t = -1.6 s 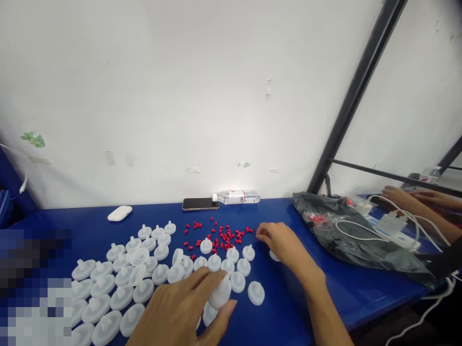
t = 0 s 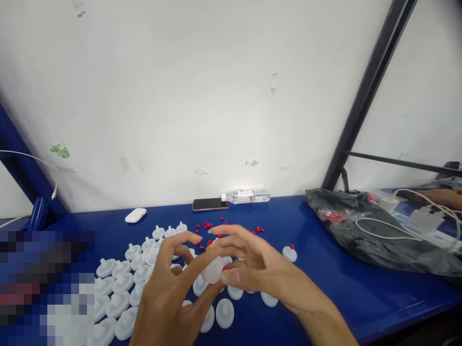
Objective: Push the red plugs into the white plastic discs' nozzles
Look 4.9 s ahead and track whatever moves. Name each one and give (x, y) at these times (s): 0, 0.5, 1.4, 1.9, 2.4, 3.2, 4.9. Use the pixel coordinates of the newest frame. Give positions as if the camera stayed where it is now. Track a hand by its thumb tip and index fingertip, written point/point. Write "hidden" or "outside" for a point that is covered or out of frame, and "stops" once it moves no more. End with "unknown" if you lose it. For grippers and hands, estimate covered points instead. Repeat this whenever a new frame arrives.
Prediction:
white plastic disc: (213, 269) (220, 276) (278, 251) stops
white plastic disc: (224, 312) (224, 312) (232, 310) (228, 299) (220, 291) (217, 276) (291, 238)
small red plug: hidden (225, 284) (280, 244) stops
left hand: (216, 268)/(221, 251) (215, 275)/(229, 259) (219, 303)/(231, 305) (236, 296)/(236, 281) (230, 296)/(225, 281) (231, 284)/(226, 264) (279, 329)/(290, 316)
right hand: (224, 283)/(212, 236) (221, 304)/(211, 265) (272, 230)/(267, 228) (270, 238)/(260, 233) (271, 233)/(262, 233) (233, 275)/(231, 266) (291, 224)/(287, 230)

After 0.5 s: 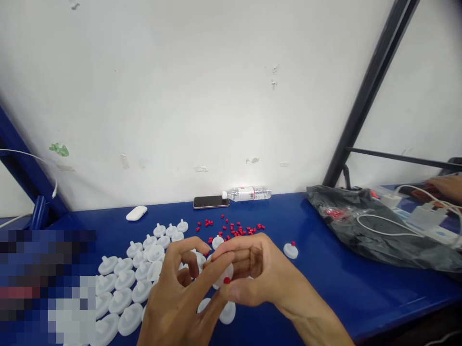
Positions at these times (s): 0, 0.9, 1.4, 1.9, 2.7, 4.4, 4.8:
white plastic disc: (222, 273) (280, 248) stops
white plastic disc: (227, 312) (234, 307) (230, 296) (222, 288) (219, 274) (293, 235) hidden
white plastic disc: (271, 290) (271, 290) (271, 290) (271, 290) (271, 290) (271, 290) (262, 286)
small red plug: (227, 281) (282, 241) (282, 241) (282, 241) (282, 241) (282, 241) hidden
left hand: (217, 272)/(230, 256) (221, 300)/(233, 302) (238, 293)/(238, 278) (232, 293)/(227, 278) (233, 281)/(228, 261) (281, 325)/(292, 312) unknown
right hand: (224, 301)/(213, 263) (274, 227)/(268, 225) (272, 235)/(262, 230) (272, 230)/(263, 230) (235, 273)/(233, 263) (292, 221)/(289, 227) (272, 240)/(266, 237)

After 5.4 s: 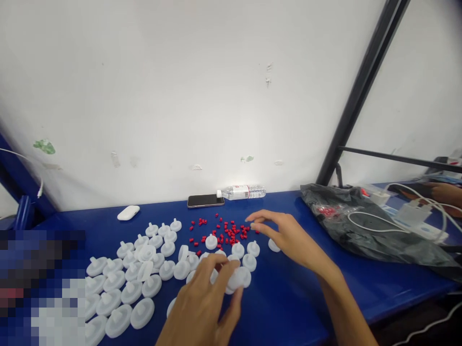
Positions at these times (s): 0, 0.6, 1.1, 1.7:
white plastic disc: (235, 279) (215, 264) (211, 260) (210, 262)
left hand: (230, 287)/(241, 265) (219, 268)/(222, 249) (217, 265)/(221, 244) (215, 261)/(214, 234)
right hand: (253, 224)/(247, 225) (218, 253)/(214, 253) (219, 255)/(207, 257) (211, 265)/(209, 265)

